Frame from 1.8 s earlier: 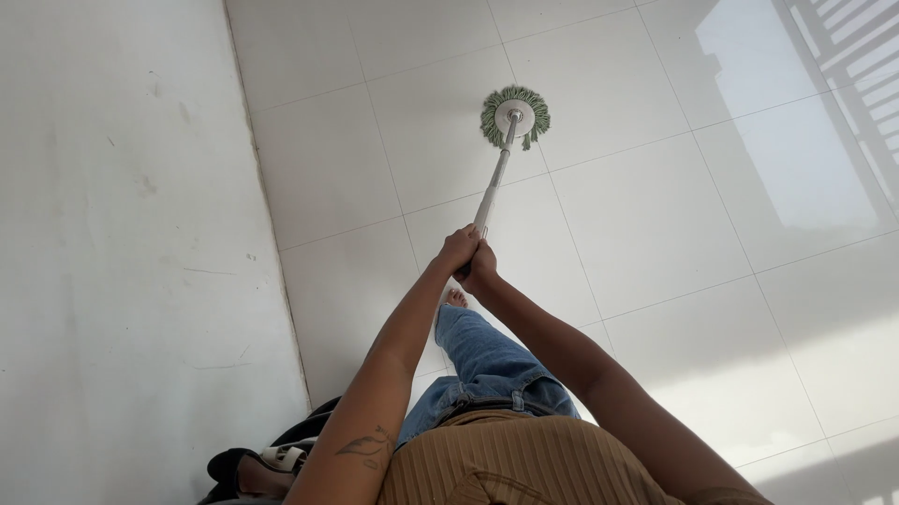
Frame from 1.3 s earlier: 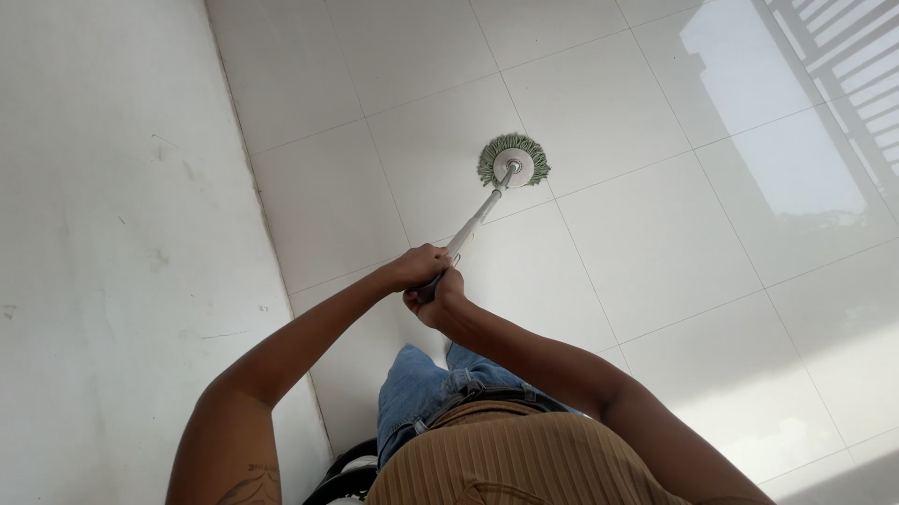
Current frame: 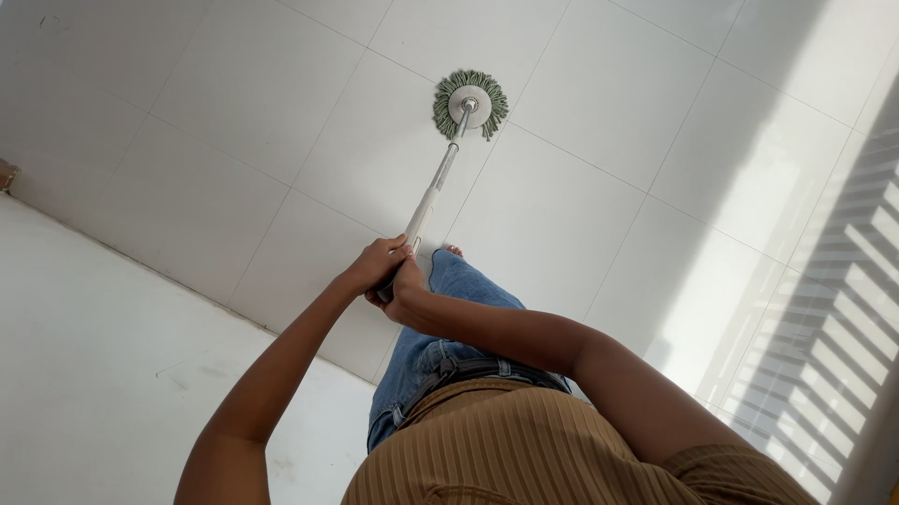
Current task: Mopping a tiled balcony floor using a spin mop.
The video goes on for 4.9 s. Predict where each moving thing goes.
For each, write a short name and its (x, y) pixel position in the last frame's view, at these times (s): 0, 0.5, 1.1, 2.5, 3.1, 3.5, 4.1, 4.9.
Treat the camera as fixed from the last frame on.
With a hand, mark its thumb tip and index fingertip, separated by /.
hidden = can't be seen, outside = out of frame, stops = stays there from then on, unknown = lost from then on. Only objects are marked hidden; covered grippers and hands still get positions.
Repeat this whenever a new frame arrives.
spin mop with green head: (442, 168) (419, 110) (433, 8) outside outside outside outside outside
left hand: (412, 247)/(405, 237) (379, 179)/(377, 175) (382, 78)/(383, 78) outside outside outside outside outside
right hand: (410, 251)/(390, 271) (376, 182)/(353, 200) (379, 72)/(355, 81) outside outside outside outside outside

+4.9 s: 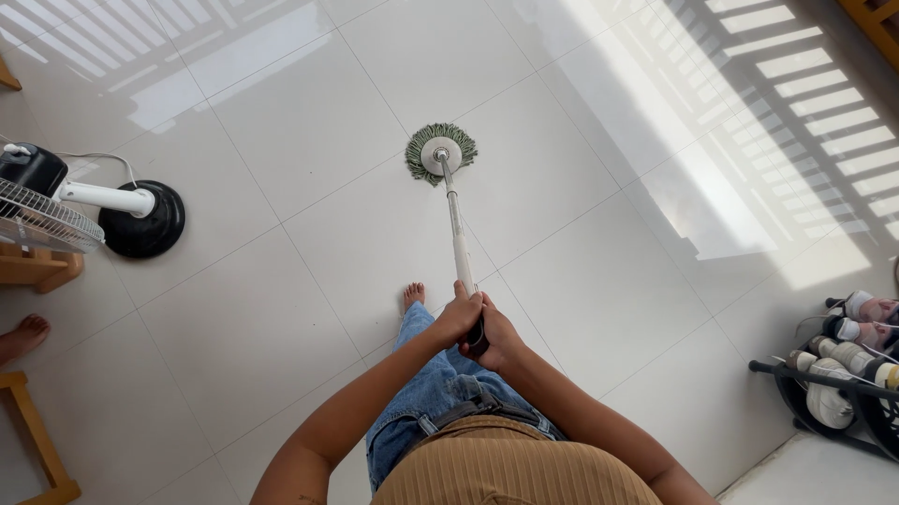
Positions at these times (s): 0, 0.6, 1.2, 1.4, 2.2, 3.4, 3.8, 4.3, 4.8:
spin mop with green head: (455, 215) (439, 107) (428, 37) outside outside outside outside outside outside
left hand: (485, 292)/(459, 282) (475, 176)/(453, 178) (447, 89)/(430, 99) (449, 39)/(433, 49) outside outside outside outside outside
right hand: (481, 302)/(481, 291) (465, 193)/(467, 186) (442, 130)/(440, 125) (451, 100)/(449, 98) outside outside outside outside outside

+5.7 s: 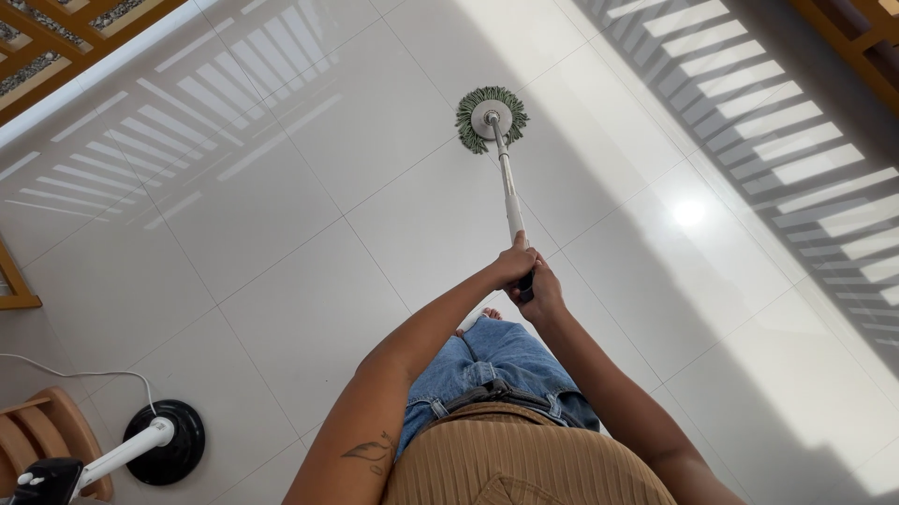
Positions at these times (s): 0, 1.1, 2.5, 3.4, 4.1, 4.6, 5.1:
spin mop with green head: (507, 173) outside outside outside outside outside outside
left hand: (535, 251)/(520, 231) (555, 38)/(538, 48) outside outside outside outside outside
right hand: (562, 277)/(556, 264) (544, 65)/(538, 55) outside outside outside outside outside

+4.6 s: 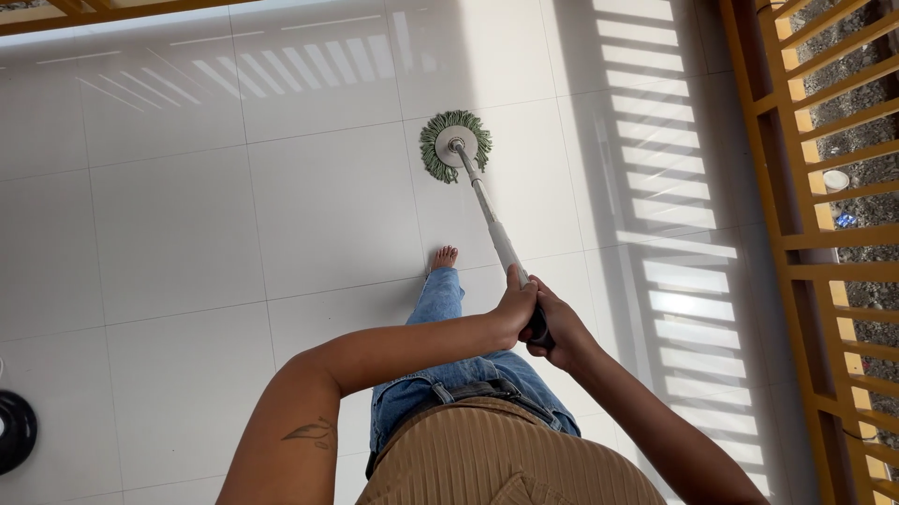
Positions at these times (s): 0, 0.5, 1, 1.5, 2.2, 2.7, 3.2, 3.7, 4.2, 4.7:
spin mop with green head: (485, 205) (435, 14) (411, 12) (430, 212) (411, 218) (343, 61) (324, 89) (342, 258) (338, 249) (287, 88)
left hand: (534, 283)/(511, 267) (479, 72)/(463, 71) (454, 86)/(440, 84) (490, 302)/(468, 287) (458, 279)/(440, 266) (381, 112)/(372, 108) (362, 164)/(355, 154) (384, 351)/(373, 330) (383, 329)/(370, 310) (330, 165)/(327, 159)
right hand: (540, 291)/(533, 278) (474, 90)/(470, 88) (441, 100)/(445, 97) (494, 312)/(490, 296) (460, 294)/(460, 280) (377, 143)/(385, 137) (356, 182)/(365, 179) (387, 364)/(393, 347) (375, 347)/(384, 330) (305, 162)/(317, 158)

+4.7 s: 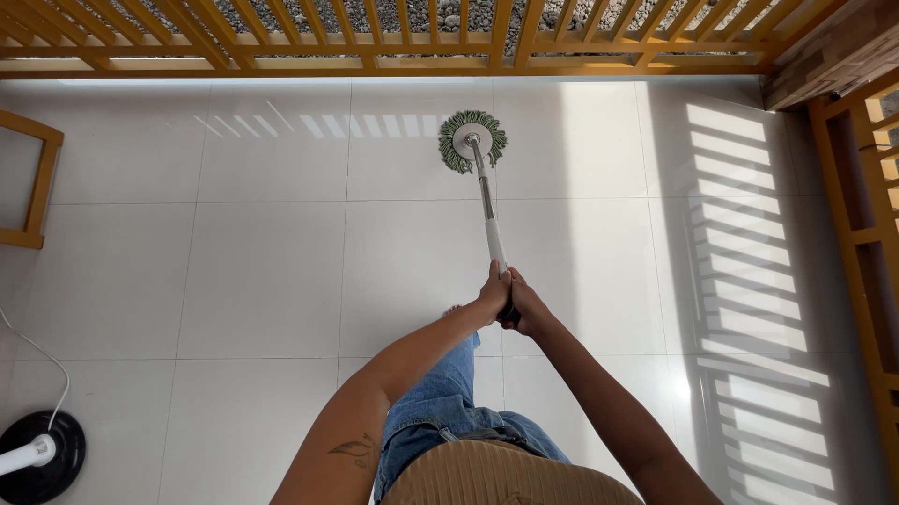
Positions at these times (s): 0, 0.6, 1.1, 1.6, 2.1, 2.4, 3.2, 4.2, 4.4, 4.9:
spin mop with green head: (486, 196) (464, 151) (461, 324) (455, 367) (419, 248) (394, 139) (381, 259) (330, 164) (318, 115) (297, 181)
left hand: (507, 270)/(493, 258) (485, 231)/(473, 222) (500, 426)/(480, 396) (490, 459)/(468, 426) (442, 320)/(424, 305) (426, 194)/(410, 188) (413, 354)/(398, 337) (365, 239)/(356, 233) (354, 180)/(347, 176) (334, 270)/(330, 261)
right hand: (510, 276)/(509, 267) (482, 228)/(484, 223) (500, 436)/(498, 415) (494, 479)/(493, 453) (440, 333)/(446, 318) (420, 204)/(410, 219) (403, 361)/(415, 355) (344, 240)/(356, 230) (316, 170)/(330, 166) (304, 274)/(321, 266)

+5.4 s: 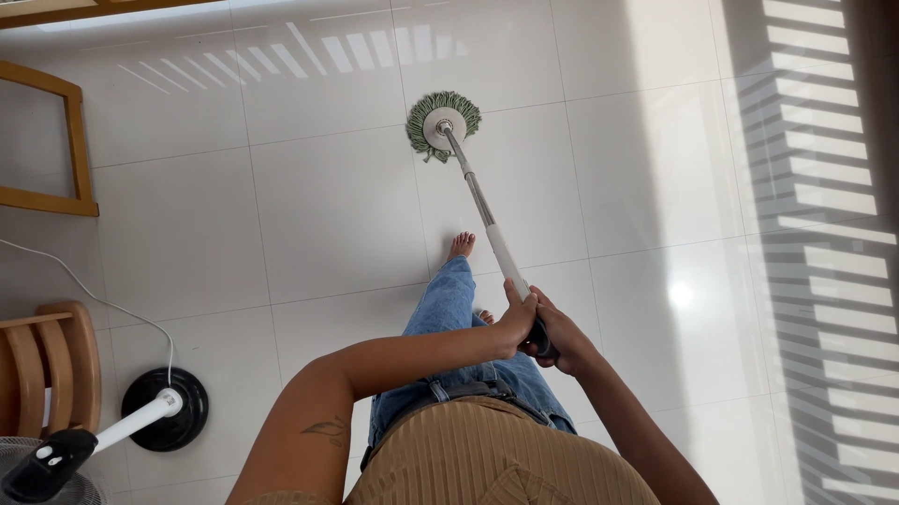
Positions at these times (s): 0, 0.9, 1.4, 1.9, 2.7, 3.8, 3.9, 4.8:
spin mop with green head: (476, 194) outside (443, 89) (454, 174) outside (449, 13) (460, 7) outside
left hand: (535, 293)/(503, 280) (450, 41)/(429, 45) (477, 208)/(457, 197) (471, 307)/(454, 285) outside (406, 115)/(409, 103) (419, 94)/(418, 94) outside
right hand: (537, 303)/(533, 289) (445, 73)/(442, 75) (478, 202)/(475, 200) (454, 309)/(457, 292) (475, 28)/(468, 21) (383, 90)/(381, 92) (400, 73)/(410, 87) outside

